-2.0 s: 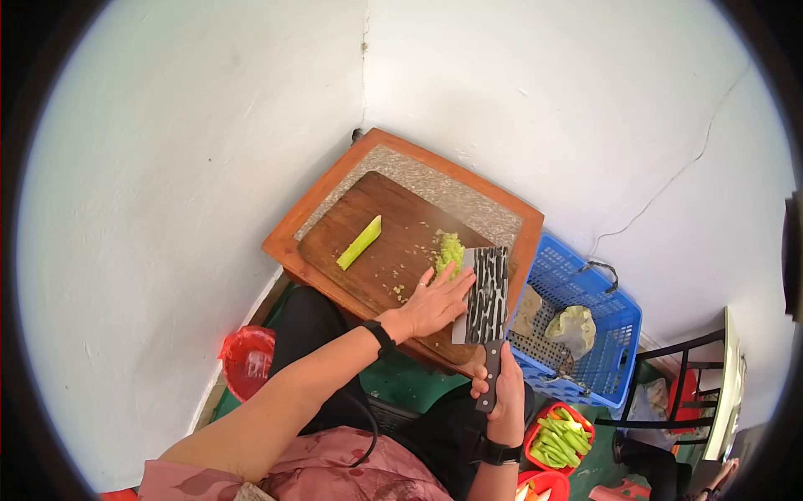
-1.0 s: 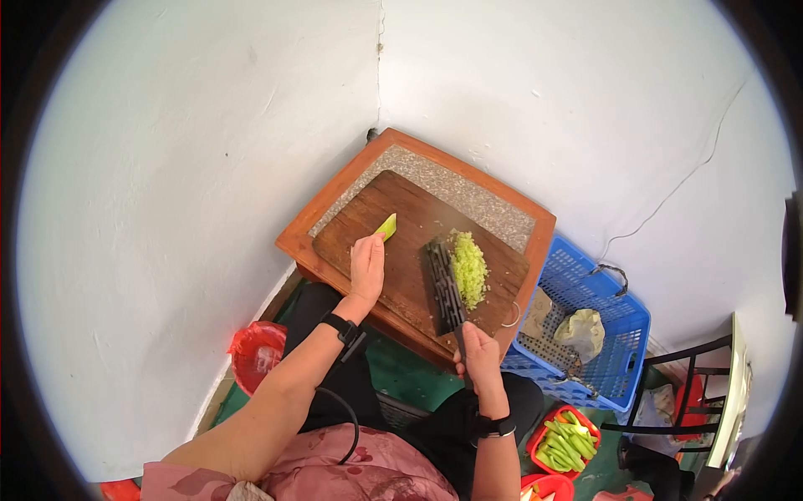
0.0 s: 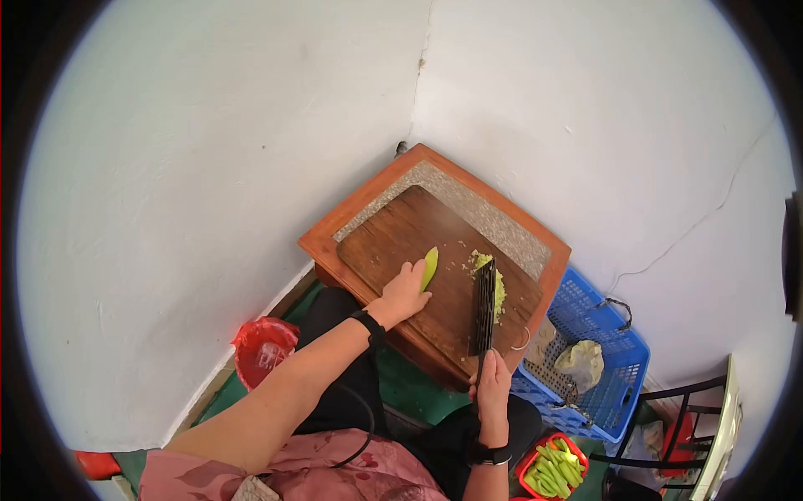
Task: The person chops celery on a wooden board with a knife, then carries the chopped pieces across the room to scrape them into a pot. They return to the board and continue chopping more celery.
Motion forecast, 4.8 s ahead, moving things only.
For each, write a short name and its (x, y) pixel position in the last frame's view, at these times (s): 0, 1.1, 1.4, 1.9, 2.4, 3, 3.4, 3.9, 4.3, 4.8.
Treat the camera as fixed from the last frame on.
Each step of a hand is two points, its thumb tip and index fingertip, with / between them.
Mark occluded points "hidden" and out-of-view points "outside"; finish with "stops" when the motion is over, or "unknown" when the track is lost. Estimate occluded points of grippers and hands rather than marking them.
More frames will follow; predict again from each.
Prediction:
cleaver with black patterned blade: (484, 322) (461, 316) (456, 318) (452, 302) (455, 308) (453, 305) (457, 298) (454, 300) (457, 293) (456, 304)
thick green celery stalk piece: (427, 271) (446, 296) stops
left hand: (427, 294)/(423, 267) (444, 317)/(438, 290) stops
right hand: (490, 352)/(478, 353) (467, 354)/(460, 348) (460, 361)/(458, 357) (456, 337)/(458, 331) (464, 344)/(457, 342) (463, 338)/(457, 338) (470, 330)/(455, 340) (466, 333)/(456, 339) (471, 325)/(457, 333) (471, 338)/(459, 342)

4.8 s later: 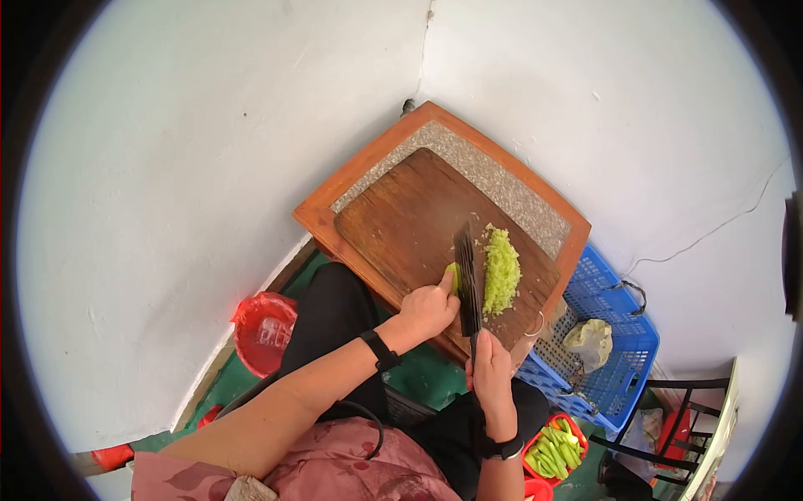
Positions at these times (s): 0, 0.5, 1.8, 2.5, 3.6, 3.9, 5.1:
cleaver with black patterned blade: (468, 292) (472, 278) (460, 271) (464, 281) (475, 276) (507, 291) (518, 314)
thick green celery stalk piece: (453, 279) (453, 278) (451, 281) (450, 282) (431, 263) (426, 234) (415, 244)
left hand: (451, 297)/(446, 271) (452, 298)/(446, 271) (452, 298)/(445, 271) (453, 299)/(441, 275) (432, 276)/(425, 251) (420, 246)/(418, 223) (459, 301)/(472, 292)
right hand: (482, 333)/(469, 333) (487, 320)/(470, 333) (473, 309)/(465, 310) (482, 320)/(465, 329) (495, 306)/(475, 323) (532, 324)/(506, 337) (539, 355)/(519, 358)

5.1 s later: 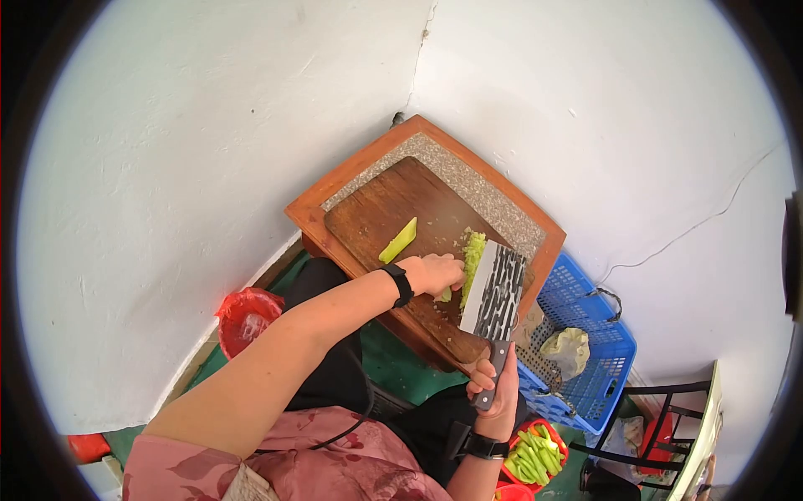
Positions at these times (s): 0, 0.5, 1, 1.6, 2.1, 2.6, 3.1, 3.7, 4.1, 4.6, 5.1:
cleaver with black patterned blade: (493, 306) (484, 300) (481, 302) (485, 305) (477, 296) (458, 301) (451, 299) (448, 297) (450, 287) (441, 291) (446, 292)
bunch of thin celery slices: (445, 289) (436, 271) (454, 287) (434, 272) (438, 269) (436, 269) (434, 271) stops
left hand: (438, 296)/(451, 288) (437, 278)/(428, 261) (455, 252)/(477, 271) (445, 252)/(441, 256) (436, 264)/(436, 249) (431, 279)/(434, 266) (427, 290)/(433, 270) (423, 283)/(433, 273) (426, 290)/(434, 275) stops
right hand: (514, 345)/(495, 347) (502, 344)/(484, 337) (497, 347)/(477, 336) (504, 348)/(484, 358) (476, 346)/(466, 336) (464, 341)/(451, 333) (454, 340)/(440, 334) (447, 338)/(438, 331) (452, 324)/(443, 319) (442, 331)/(436, 327) (448, 332)/(442, 327)

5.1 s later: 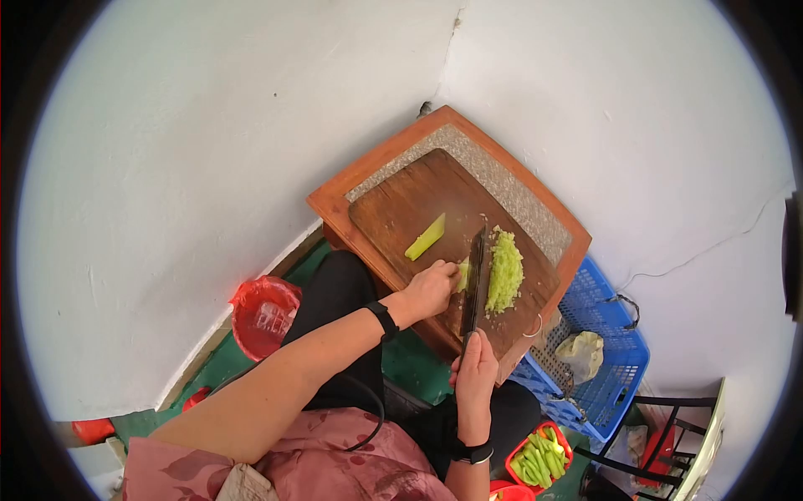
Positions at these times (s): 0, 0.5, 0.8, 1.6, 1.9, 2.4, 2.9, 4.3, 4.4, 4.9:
cleaver with black patterned blade: (474, 294) (476, 277) (474, 291) (472, 272) (477, 281) (469, 270) (470, 277) (474, 266) (470, 267) (464, 264)
right hand: (475, 336)/(468, 330) (485, 314)/(469, 319) (479, 331)/(468, 325) (482, 309)/(466, 319) (485, 322)/(475, 319) (478, 302)/(464, 310) (481, 314)/(464, 323) (485, 302)/(467, 315) (483, 305)/(466, 311) (480, 296)/(463, 311)

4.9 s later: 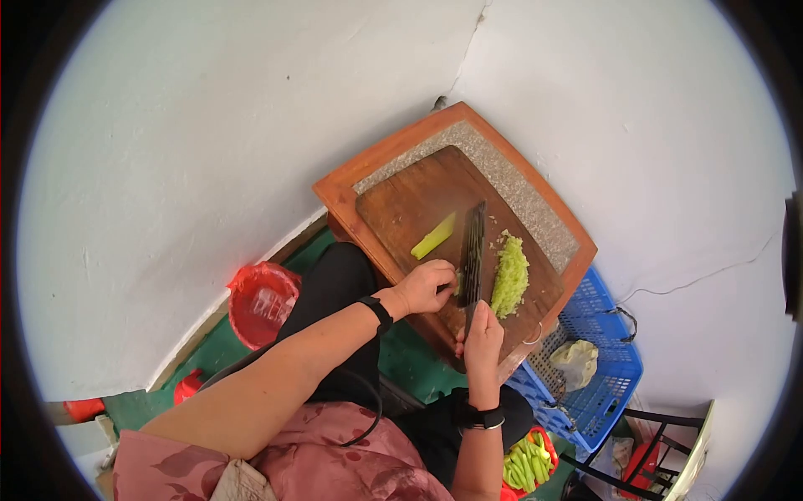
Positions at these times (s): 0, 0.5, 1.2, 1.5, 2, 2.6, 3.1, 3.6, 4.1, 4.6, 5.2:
cleaver with black patterned blade: (472, 268) (470, 274) (489, 283) (490, 283) (480, 285) (481, 271) (480, 270) (509, 287) (516, 291) stops
bunch of thin celery slices: (458, 284) (455, 283) (468, 283) (466, 286) (458, 286) (458, 287) (458, 286) (476, 286) stops
left hand: (449, 291)/(452, 286) (447, 290)/(448, 286) (453, 294)/(455, 283) (459, 298)/(462, 281) (450, 288)/(452, 283) (449, 284)/(451, 281) (452, 286)/(453, 283) (464, 287)/(476, 275) (478, 287)/(489, 274) (484, 282)/(487, 271) (479, 259)/(500, 277)
right hand: (485, 303)/(467, 316) (480, 312)/(463, 316) (499, 320)/(478, 330) (501, 321)/(480, 330) (490, 321)/(468, 331) (488, 308)/(467, 320) (492, 300)/(473, 312) (516, 321)/(495, 330) (526, 329)/(501, 337) (524, 328)/(500, 337) (535, 330)/(509, 334)

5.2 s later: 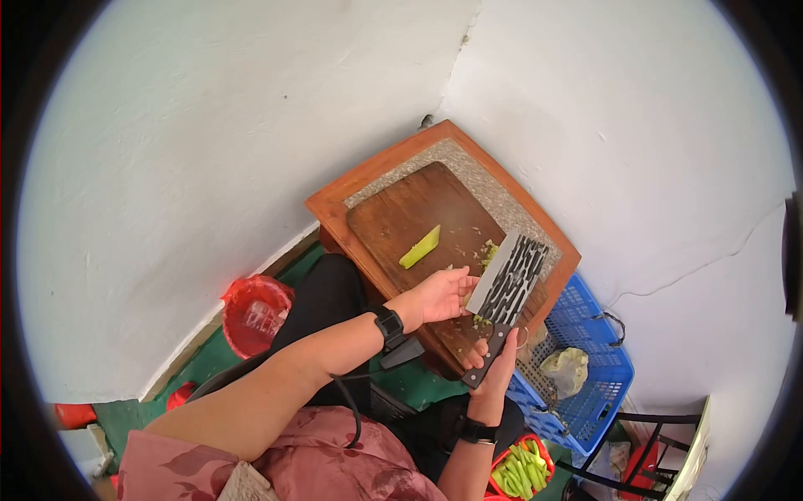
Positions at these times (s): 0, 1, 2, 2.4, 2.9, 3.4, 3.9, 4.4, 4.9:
cleaver with black patterned blade: (504, 293) (505, 307) (473, 307) (472, 309) (474, 306) (477, 306) (470, 302) stops
left hand: (463, 267)/(484, 283) (466, 285)/(470, 279) (453, 300)/(460, 284) (454, 299)/(461, 286) (452, 299)/(459, 287) (454, 294)/(460, 278) (448, 297)/(454, 290) stops
right hand: (518, 330)/(493, 335) (515, 344)/(495, 350) (472, 346)/(468, 336) (474, 347)/(468, 338) (473, 344)/(469, 336) (477, 345)/(471, 336) (471, 336)/(464, 330) stops

